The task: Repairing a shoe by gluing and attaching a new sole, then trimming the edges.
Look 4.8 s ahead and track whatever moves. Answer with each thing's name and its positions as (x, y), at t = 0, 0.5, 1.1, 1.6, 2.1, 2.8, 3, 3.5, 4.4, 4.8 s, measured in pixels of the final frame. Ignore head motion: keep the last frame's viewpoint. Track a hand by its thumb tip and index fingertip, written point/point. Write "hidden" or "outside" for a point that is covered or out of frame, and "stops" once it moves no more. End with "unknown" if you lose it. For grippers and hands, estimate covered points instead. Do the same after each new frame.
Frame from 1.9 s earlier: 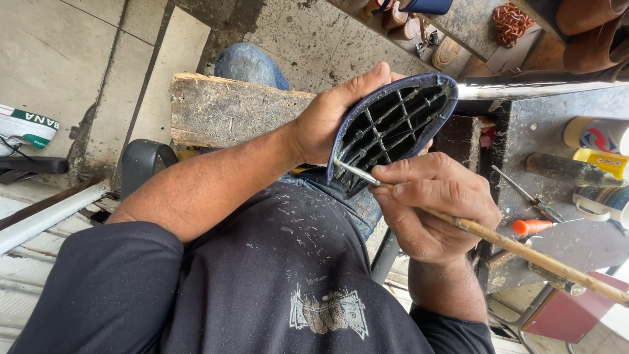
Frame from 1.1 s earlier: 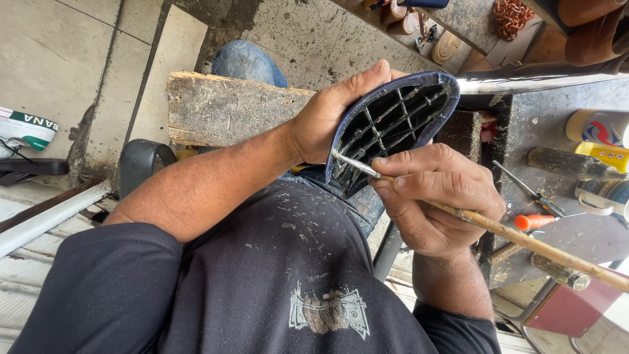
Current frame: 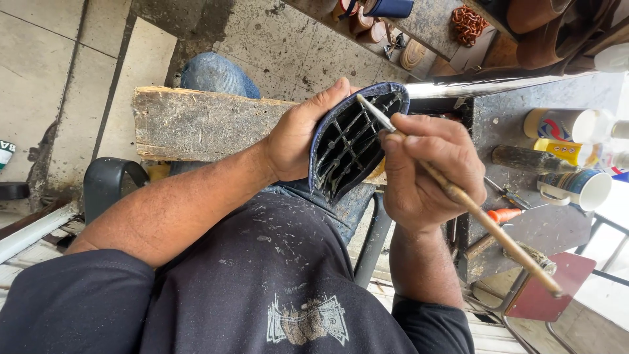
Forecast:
long wooden-handled glue brush: (460, 195) (435, 218) (453, 205) (479, 203) (479, 202) (460, 197) (446, 204) (446, 210) (444, 207) (457, 211)
left hand: (346, 78)/(377, 110) (345, 80)/(384, 113) (346, 86)/(388, 108) (342, 88)/(380, 102) (346, 89)/(375, 94) (335, 87)/(370, 93) (335, 89)/(373, 92) (333, 86)/(373, 90) (336, 86)/(377, 96) (334, 86)/(376, 96)
right hand: (392, 134)/(410, 148) (361, 179)/(368, 191) (407, 131)/(412, 156) (422, 127)/(426, 147) (411, 135)/(410, 149) (393, 137)/(396, 157) (377, 144)/(379, 162) (358, 169)/(366, 184) (360, 198)/(363, 209) (396, 169)/(413, 165)

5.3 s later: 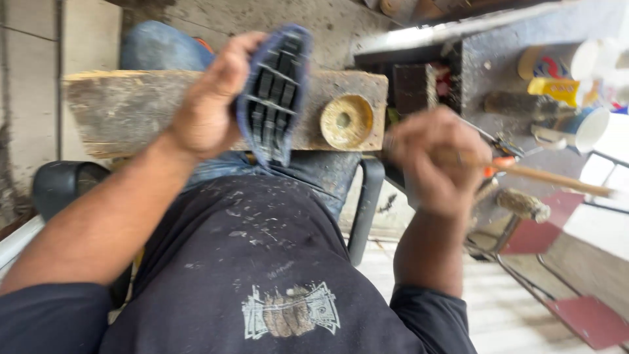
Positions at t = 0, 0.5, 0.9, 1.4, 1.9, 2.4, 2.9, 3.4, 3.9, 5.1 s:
navy platform sole with grid interior: (275, 96) (239, 102) (241, 113) (268, 109) (315, 145) (315, 152) (327, 148) (325, 145) (315, 144) (317, 145)
long wooden-handled glue brush: (496, 168) (389, 139) (406, 125) (484, 190) (430, 250) (423, 250) (456, 235) (447, 242) (467, 230) (437, 240)
left hand: (242, 64)/(284, 46) (213, 115)/(233, 55) (223, 143)/(236, 84) (249, 155)/(251, 72) (297, 218)/(280, 99) (298, 230)/(275, 112) (308, 222)/(288, 117) (308, 219)/(285, 116) (303, 213)/(271, 116) (298, 213)/(283, 106)
right hand: (396, 153)/(398, 162) (356, 130)/(356, 132) (364, 121)/(371, 121) (443, 179)/(460, 177) (340, 189)/(366, 197) (343, 170)/(362, 185) (347, 174)/(368, 181) (344, 167)/(370, 175) (388, 134)/(406, 150) (329, 203)/(345, 208)

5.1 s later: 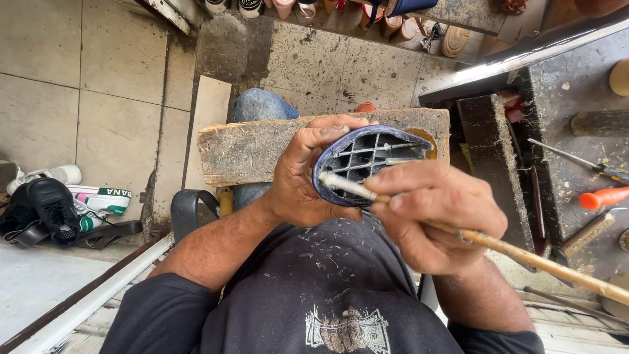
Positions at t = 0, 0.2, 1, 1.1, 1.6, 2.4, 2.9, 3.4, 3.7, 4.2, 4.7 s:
navy platform sole with grid interior: (368, 162) (364, 168) (350, 202) (351, 202) (347, 206) (328, 173) (326, 175) (326, 179) (324, 175) (330, 183) (337, 161)
long wooden-handled glue brush: (477, 238) (475, 241) (507, 231) (501, 228) (480, 225) (461, 212) (465, 219) (471, 228) (472, 230) (466, 215) (474, 207)
left hand: (354, 219)/(341, 135) (345, 224)/(349, 137) (312, 199)/(368, 167) (313, 199)/(369, 167) (314, 192)/(366, 179) (299, 172)/(350, 157) (302, 168)/(348, 154) (304, 174)/(345, 162) (300, 171)/(346, 155) (305, 172)/(358, 163) (314, 151)/(352, 143)
right hand: (377, 206)/(391, 210) (378, 213)/(393, 214) (391, 167)/(401, 180) (390, 166)/(401, 178) (378, 186)/(386, 192) (384, 221)/(388, 228) (381, 185)/(392, 191) (380, 182)/(386, 191) (381, 197)/(381, 207) (379, 168)/(380, 178) (381, 185)/(390, 187)

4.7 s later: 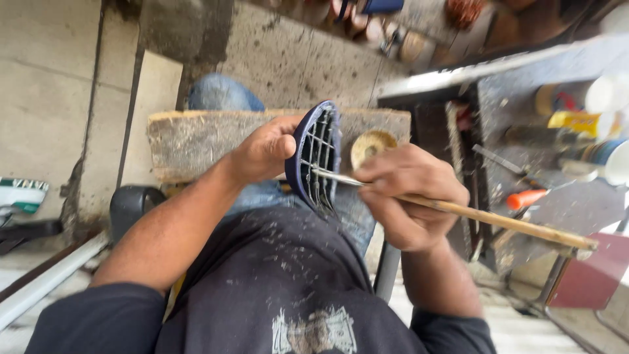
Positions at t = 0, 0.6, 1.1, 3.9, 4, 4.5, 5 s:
navy platform sole with grid interior: (316, 157) (266, 80) (279, 68) hidden hidden hidden hidden
long wooden-handled glue brush: (454, 208) (412, 174) (413, 168) (417, 140) (412, 148) (380, 230) (494, 205)
left hand: (294, 146)/(330, 139) (239, 51)/(267, 59) (296, 89)/(263, 22) outside outside (273, 164)/(261, 122) (273, 168)/(259, 125)
right hand: (364, 184)/(374, 187) (372, 179)/(377, 176) (357, 168)/(365, 169) (383, 136)/(388, 140) (370, 144)/(376, 143) (338, 208)/(334, 191) (490, 218)/(482, 207)

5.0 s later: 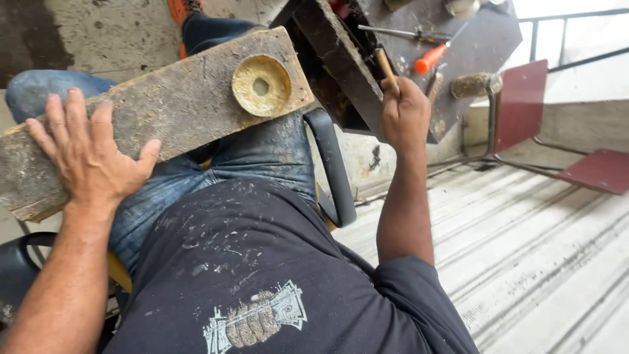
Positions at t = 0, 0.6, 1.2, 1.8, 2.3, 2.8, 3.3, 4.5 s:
long wooden-handled glue brush: (390, 77) (332, 61) (417, 57) (419, 34) (399, 9) stops
navy high-heeled sandal with loose outsole: outside outside outside outside outside outside outside (64, 194)
left hand: (153, 147)/(107, 107) (152, 142)/(97, 98) (158, 113)/(105, 80) (165, 123)/(115, 84) (170, 118)/(120, 89) outside outside (83, 201)/(57, 156)
right hand: (393, 92)/(383, 86) (293, 48)/(279, 62) (388, 48)/(405, 34) (401, 48)/(419, 28) (322, 72)/(326, 68) (249, 153)/(249, 146) (256, 153)/(259, 150) (182, 118)/(147, 67)

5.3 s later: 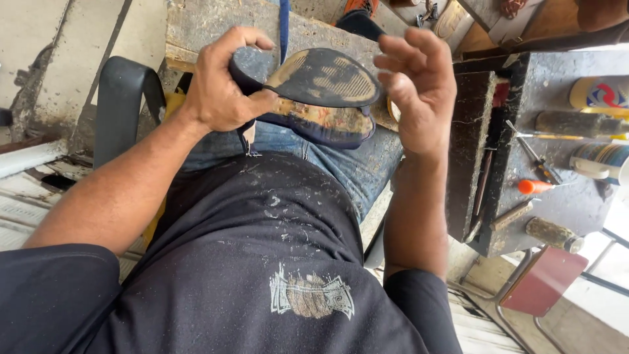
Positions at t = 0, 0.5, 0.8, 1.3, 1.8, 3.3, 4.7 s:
navy high-heeled sandal with loose outsole: (305, 98) (295, 73) (274, 72) (287, 56) (292, 31) (309, 44) (284, 12)
left hand: (277, 89)/(268, 48) (271, 79)/(263, 28) (187, 67)/(246, 99) (255, 109)/(248, 54) (256, 50)/(272, 33) (302, 76)/(297, 63) (295, 72)/(294, 60)
right hand: (392, 74)/(408, 38) (377, 68)/(401, 28) (372, 70)/(401, 21) (371, 40)/outside outside outside/(360, 9) (318, 70)/(295, 39)

